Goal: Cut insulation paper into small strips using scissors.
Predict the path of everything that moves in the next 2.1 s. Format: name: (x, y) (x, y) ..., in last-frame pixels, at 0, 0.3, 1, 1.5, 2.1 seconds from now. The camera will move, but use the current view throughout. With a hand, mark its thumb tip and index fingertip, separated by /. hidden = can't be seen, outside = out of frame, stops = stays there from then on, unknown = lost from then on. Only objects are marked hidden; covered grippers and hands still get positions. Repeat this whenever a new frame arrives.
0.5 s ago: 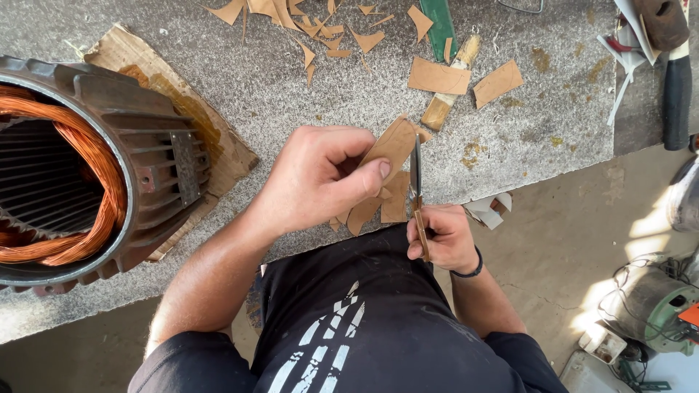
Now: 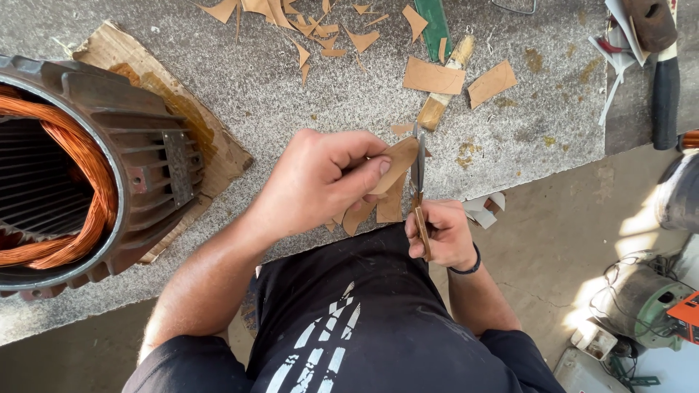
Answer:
metal scissors with brown handles: (418, 196) (417, 194) (435, 180) (402, 171) (387, 204)
brown insulation paper piece: (394, 162) (393, 155) (373, 155) (375, 205) (362, 136)
left hand: (377, 162)/(392, 166) (377, 158)/(394, 158) (369, 166)/(391, 143) (384, 171)/(389, 150) (360, 145)/(362, 151)
right hand: (408, 254)/(411, 236) (404, 252)/(411, 236) (417, 239)/(416, 229) (387, 222)/(392, 218) (391, 265)/(381, 229)

